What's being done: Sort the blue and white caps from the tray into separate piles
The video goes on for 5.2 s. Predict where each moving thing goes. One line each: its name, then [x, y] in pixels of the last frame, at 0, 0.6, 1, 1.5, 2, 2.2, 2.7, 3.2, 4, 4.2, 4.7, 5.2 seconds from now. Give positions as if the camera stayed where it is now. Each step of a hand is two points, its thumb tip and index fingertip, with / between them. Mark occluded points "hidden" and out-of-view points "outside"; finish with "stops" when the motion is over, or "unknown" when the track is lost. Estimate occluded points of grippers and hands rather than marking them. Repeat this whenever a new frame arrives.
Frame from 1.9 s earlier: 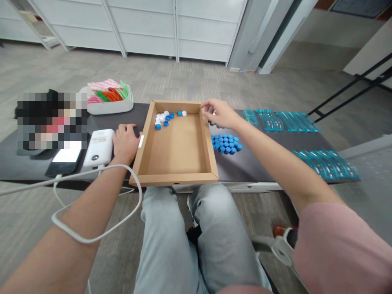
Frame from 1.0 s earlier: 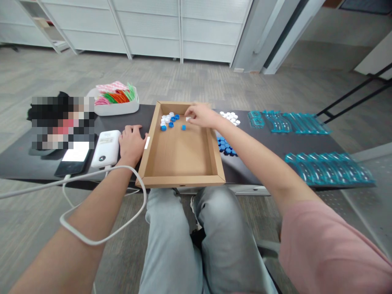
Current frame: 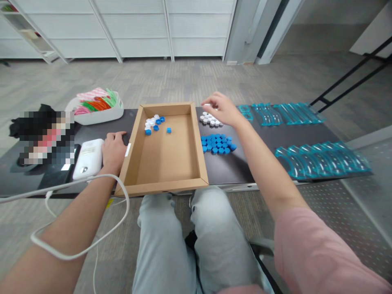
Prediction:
white cap: [207, 106] [228, 115] [225, 116] hidden hidden hidden hidden hidden hidden hidden hidden hidden
blue cap: [168, 130] [168, 130] [168, 130] [168, 130] [205, 126] [242, 134] [234, 140] hidden hidden hidden hidden hidden
blue cap: [156, 127] [156, 127] [156, 127] [156, 127] [156, 127] [156, 127] [156, 127] [156, 127] [245, 135] [241, 147] hidden hidden
right hand: [201, 110]/[198, 106] [229, 118]/[223, 113] [230, 113]/[224, 109] [172, 130]/[170, 126] [203, 137]/[204, 127] [238, 139]/[236, 134] [240, 140]/[237, 132] [161, 132]/[156, 128] [238, 137]/[248, 133] [236, 150]/[245, 143] [222, 157]/[229, 129] [209, 159]/[210, 130]

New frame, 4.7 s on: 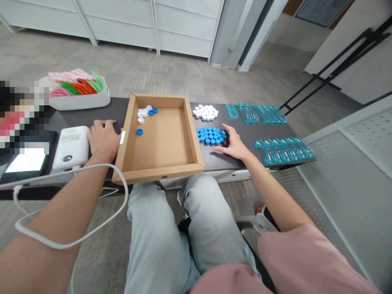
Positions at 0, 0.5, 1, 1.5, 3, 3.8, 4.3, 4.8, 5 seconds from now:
blue cap: [140, 131] [140, 131] [140, 131] [140, 131] [140, 131] [153, 124] [225, 132] [218, 136] hidden
right hand: [212, 149]/[219, 124] [200, 150]/[201, 124] [197, 152]/[193, 131] [196, 154]/[191, 135] [204, 140]/[200, 134] [154, 126]/[149, 121] [221, 133]/[228, 132] [224, 130]/[228, 129] [200, 121]/[201, 118]

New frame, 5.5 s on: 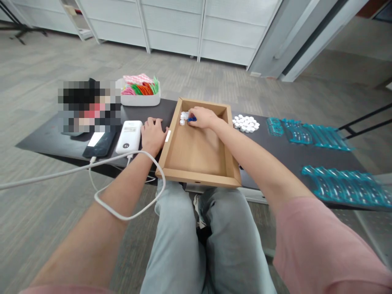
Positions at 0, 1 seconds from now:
blue cap: [194, 119] [271, 151]
right hand: [189, 124]/[189, 120] [266, 153]/[273, 152]

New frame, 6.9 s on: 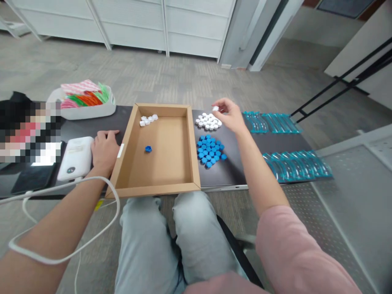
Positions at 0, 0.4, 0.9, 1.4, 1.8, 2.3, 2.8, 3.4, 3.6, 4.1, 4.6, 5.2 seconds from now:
white cap: [216, 109] [219, 129] hidden hidden hidden hidden hidden hidden hidden hidden hidden hidden
white cap: [151, 119] [151, 119] [151, 119] [151, 119] [151, 119] [145, 132] [226, 118] [222, 125] hidden hidden hidden hidden
white cap: [155, 117] [155, 117] [155, 117] [155, 117] [155, 117] [155, 117] [155, 117] [155, 117] [155, 117] [154, 143] [192, 113] [220, 119]
right hand: [208, 112]/[209, 109] [219, 132]/[223, 129] [206, 121]/[211, 121] [152, 129]/[149, 126] [156, 128]/[153, 123] [147, 135]/[143, 132] [224, 119]/[224, 118] [227, 124]/[224, 122] [197, 124]/[193, 123] [156, 143]/[153, 144] [193, 116]/[188, 112] [227, 117]/[219, 111]

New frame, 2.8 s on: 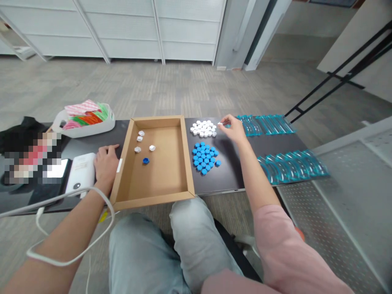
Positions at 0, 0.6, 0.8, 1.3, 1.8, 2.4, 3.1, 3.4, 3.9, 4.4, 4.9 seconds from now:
white cap: [152, 148] [152, 148] [152, 148] [152, 153] [186, 122] [215, 125] hidden hidden hidden hidden hidden
white cap: [138, 149] [138, 149] [138, 149] [138, 149] [138, 149] [138, 149] [138, 151] [151, 146] [221, 124] [219, 128] hidden
right hand: [218, 126]/[217, 125] [221, 129]/[218, 128] [191, 133]/[188, 132] [154, 153]/[151, 155] [187, 125]/[183, 122] [221, 122]/[213, 117] [141, 154]/[140, 152] [155, 148]/[149, 148] [222, 126]/[221, 125] [222, 127]/[222, 124] [149, 135]/[146, 135]

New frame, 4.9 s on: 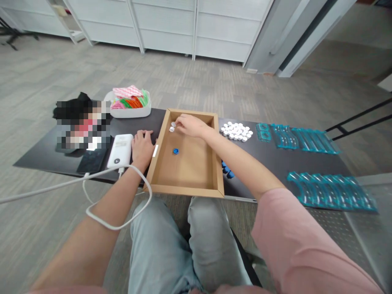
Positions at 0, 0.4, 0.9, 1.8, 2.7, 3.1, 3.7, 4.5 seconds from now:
blue cap: [176, 151] [176, 151] [176, 151] [176, 151] [176, 151] [176, 151] [176, 151] [254, 154]
white cap: [171, 129] [174, 131] [243, 128] hidden hidden hidden hidden hidden
white cap: [173, 124] [173, 124] [173, 124] [173, 124] [249, 126] [252, 137] [255, 137] [255, 137]
right hand: [180, 127]/[177, 127] [176, 136]/[172, 136] [239, 133]/[237, 130] [205, 127]/[201, 124] [243, 128]/[244, 127] [253, 138]/[256, 138] [197, 145]/[195, 140] [249, 154]/[253, 154]

